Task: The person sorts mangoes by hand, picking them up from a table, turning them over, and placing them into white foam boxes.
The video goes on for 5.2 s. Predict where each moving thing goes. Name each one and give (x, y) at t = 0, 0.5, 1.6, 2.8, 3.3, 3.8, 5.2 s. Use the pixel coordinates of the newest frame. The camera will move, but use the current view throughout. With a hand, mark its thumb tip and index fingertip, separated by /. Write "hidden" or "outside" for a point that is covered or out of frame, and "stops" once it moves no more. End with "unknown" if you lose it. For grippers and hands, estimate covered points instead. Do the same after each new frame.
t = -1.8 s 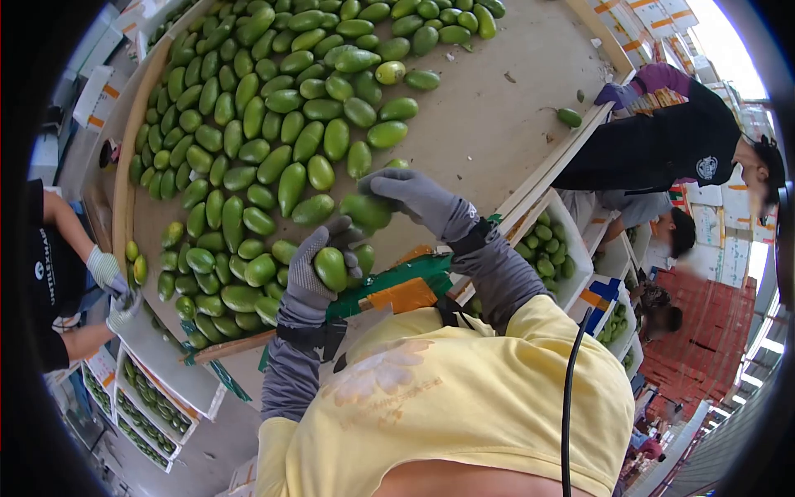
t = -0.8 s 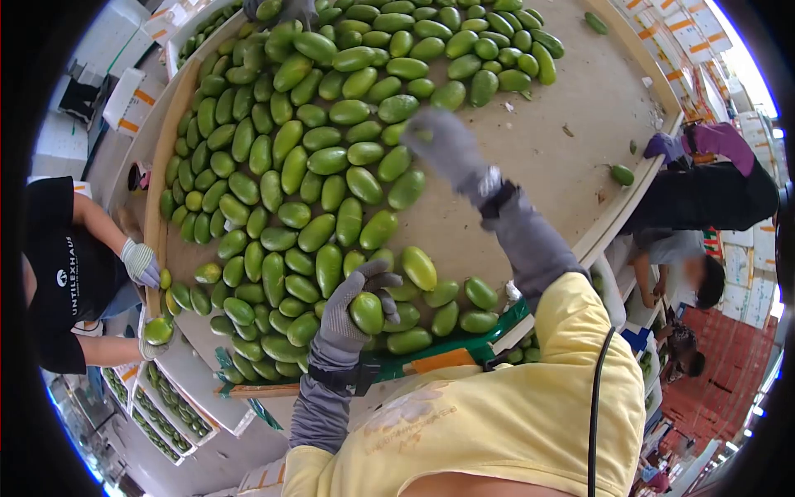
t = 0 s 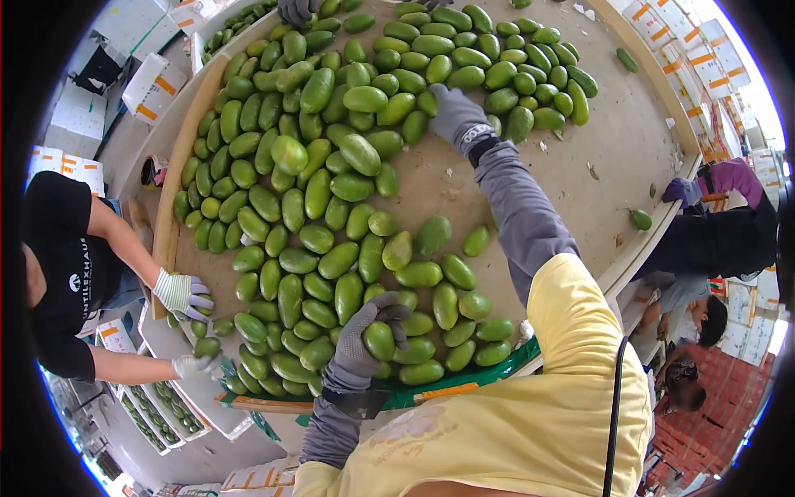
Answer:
small oval green mango: (379, 340) (370, 353) (325, 354) (316, 379) (317, 371) (317, 380) (315, 359)
bright green mango: hidden (434, 217) (311, 318) (291, 345) (293, 334) (290, 347) (298, 328)
left hand: (365, 305)/(393, 296) (353, 324)/(384, 295) (283, 319)/(321, 305) (270, 345)/(298, 329) (270, 336)/(305, 320) (269, 348)/(301, 333) (275, 327)/(312, 310)
right hand: (433, 117)/(439, 87) (455, 194)/(419, 220) (351, 188)/(350, 148) (365, 163)/(351, 150) (393, 177)/(354, 207) (336, 183)/(337, 158) (324, 254)/(319, 234)

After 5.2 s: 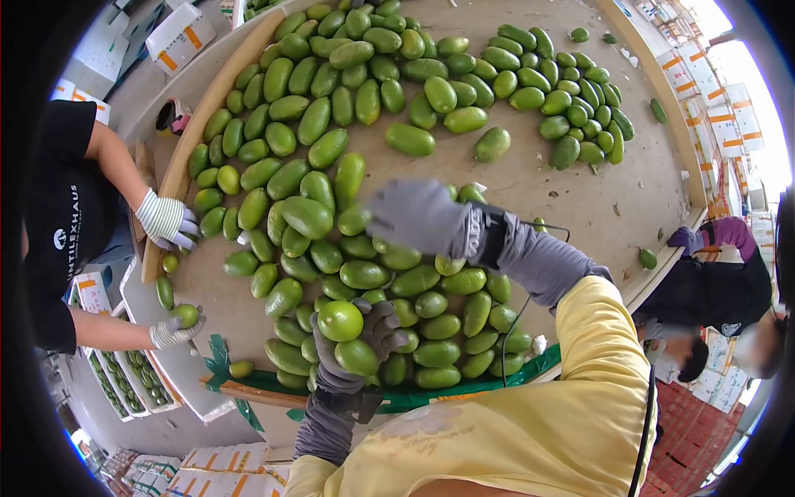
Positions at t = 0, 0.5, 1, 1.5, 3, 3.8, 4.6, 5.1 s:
small oval green mango: (356, 357) (352, 361) (366, 354) (373, 350) (370, 379) (361, 395) stops
bright green mango: (340, 321) (335, 325) (349, 318) (359, 316) (362, 342) (341, 360) stops
left hand: (310, 316)/(362, 303) (304, 319)/(353, 309) (319, 310)/(372, 301) (326, 304)/(382, 298) (325, 328)/(384, 326) (308, 356)/(360, 349) (321, 360)/(368, 347) (310, 354)/(366, 343)
right hand: (378, 243)/(372, 221) (396, 129)/(402, 119) (399, 200)/(397, 173) (406, 63)/(418, 47) (367, 262)/(363, 235) (476, 220)/(486, 197) (373, 241)/(361, 215) (385, 260)/(374, 211)

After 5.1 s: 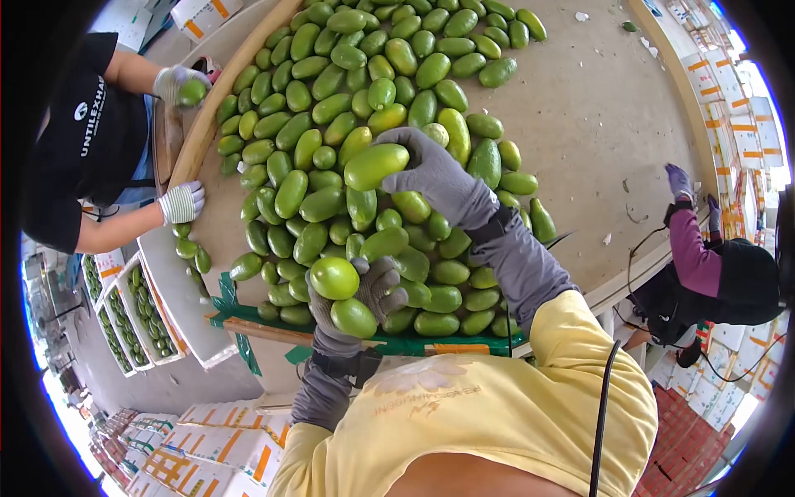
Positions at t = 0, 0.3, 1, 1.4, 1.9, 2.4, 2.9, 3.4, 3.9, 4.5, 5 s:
small oval green mango: (354, 318) (336, 310) (367, 287) (374, 296) (366, 350) (394, 422) (461, 426) hidden hidden hidden hidden
bright green mango: (334, 278) (307, 266) (340, 241) (352, 248) (339, 302) (406, 391) (493, 418) hidden hidden hidden hidden
large glossy green mango: (376, 165) (396, 193) (406, 236) (424, 257) (436, 323) (459, 427) (502, 438) hidden hidden hidden hidden
left hand: (306, 273)/(359, 264) (281, 266)/(333, 248) (319, 251)/(363, 220) (325, 251)/(380, 233) (307, 302)/(372, 297) (370, 389)/(423, 390) (492, 414)/(489, 417) (474, 409)/(471, 406) (384, 397)/(382, 409) (421, 356)/(426, 331) (390, 300)/(399, 272)
right hand: (383, 183)/(379, 142) (417, 178)/(387, 194) (426, 255)/(417, 265) (442, 246)/(431, 228) (447, 351)/(449, 290) (454, 442)/(481, 416) (499, 449)/(507, 428) (459, 419)/(457, 406) (453, 404)/(445, 396) (556, 298)/(562, 277) (485, 303)/(478, 276)

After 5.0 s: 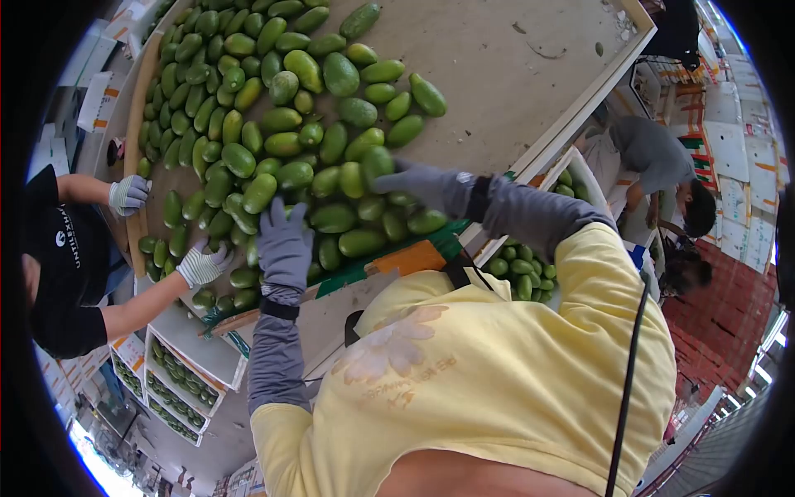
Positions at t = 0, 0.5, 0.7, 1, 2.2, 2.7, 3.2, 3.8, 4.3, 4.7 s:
oval green mango: hidden hidden hidden hidden hidden hidden hidden hidden (194, 137) (204, 181)
long yellow-green mango: (303, 70) (303, 70) (303, 70) (303, 70) (291, 89) (279, 131) (268, 177) stops
large dark scuffed mango: (340, 75) (340, 75) (340, 75) (340, 75) (350, 111) (334, 142) stops
yellowish mango with dark spot: hidden (276, 218) (265, 221) (248, 229) stops
left hand: (309, 233)/(302, 204) (266, 215)/(248, 188) (331, 219)/(318, 187) (337, 205)/(335, 176) (237, 141)/(215, 111) (186, 231)/(175, 211) (191, 244)/(177, 233) (243, 129)/(232, 106) (168, 161)/(183, 136) (205, 176)/(194, 170)
right hand: (371, 188)/(372, 170) (373, 166)/(365, 150) (403, 146)/(401, 137) (388, 143)/(363, 174) (266, 43)/(274, 47) (180, 218)/(181, 197) outside (247, 142)/(254, 129) (190, 125)/(195, 150) (226, 18)/(224, 8)

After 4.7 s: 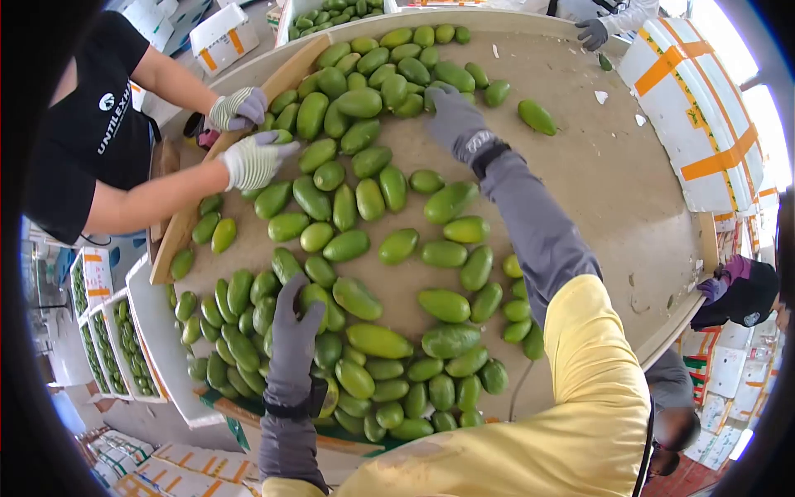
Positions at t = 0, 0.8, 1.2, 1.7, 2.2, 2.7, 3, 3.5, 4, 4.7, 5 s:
oval green mango: (312, 306) (323, 318) (330, 374) (333, 340) (341, 328) (332, 328) (331, 340) (330, 347) (329, 370) (293, 390) (290, 394)
plump green mango: hidden (382, 231) (357, 292) (367, 290) hidden hidden hidden hidden hidden hidden hidden
oblong green mango: hidden hidden hidden hidden (456, 80) (456, 80) (392, 193) (329, 305) (321, 314) hidden hidden
long yellow-green mango: (379, 340) (379, 340) (379, 340) (379, 340) (379, 340) (379, 340) (379, 340) (379, 340) (379, 340) (379, 340) (352, 343)
left hand: (317, 305)/(301, 277) (330, 324)/(321, 294) (302, 340)/(327, 299) (295, 316)/(329, 280) (311, 309)/(333, 287) (309, 310)/(325, 299) (311, 315)/(330, 306) (304, 306)/(329, 291) (295, 316)/(341, 320) (262, 356)/(287, 342) (257, 362)/(279, 346)
right hand: (426, 112)/(427, 94) (404, 224)/(381, 212) (389, 265)/(348, 300) (389, 287)/(362, 282) (433, 188)/(445, 154) (464, 102)/(479, 83) (412, 180)/(396, 182) (358, 273)/(352, 271) (331, 306)/(322, 279) (459, 231)/(464, 213) (342, 275)/(371, 236)

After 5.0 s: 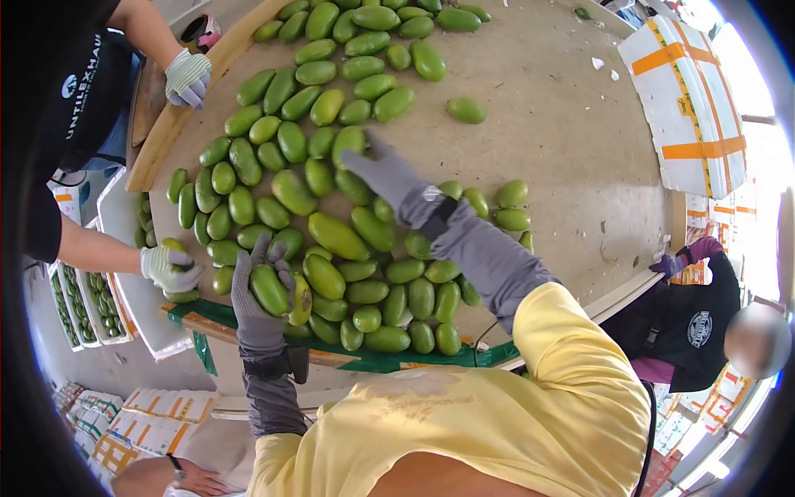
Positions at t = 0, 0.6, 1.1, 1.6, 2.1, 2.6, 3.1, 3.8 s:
oval green mango: (270, 290) (285, 312) (571, 390) hidden hidden hidden hidden hidden
long yellow-green mango: (338, 236) (294, 250) (294, 250) (294, 250) (294, 250) (245, 201) (198, 141) (198, 141)
large dark scuffed mango: (433, 242) (433, 242) (433, 242) (433, 242) (433, 242) (403, 189) (411, 171) (411, 171)
left hand: (239, 252)/(263, 236) (292, 332)/(267, 293) (403, 374)/(403, 345) (400, 394)/(405, 367) (456, 343)/(462, 316) (362, 295)/(373, 272) (180, 275)/(175, 257) (424, 308)/(436, 298)
right hand: (343, 156)/(370, 130) (280, 348)/(262, 289) (565, 391)/(571, 377) (554, 392)/(556, 384) (519, 245)/(513, 230) (371, 256)/(360, 245) (180, 286)/(179, 260) (533, 222)/(539, 214)

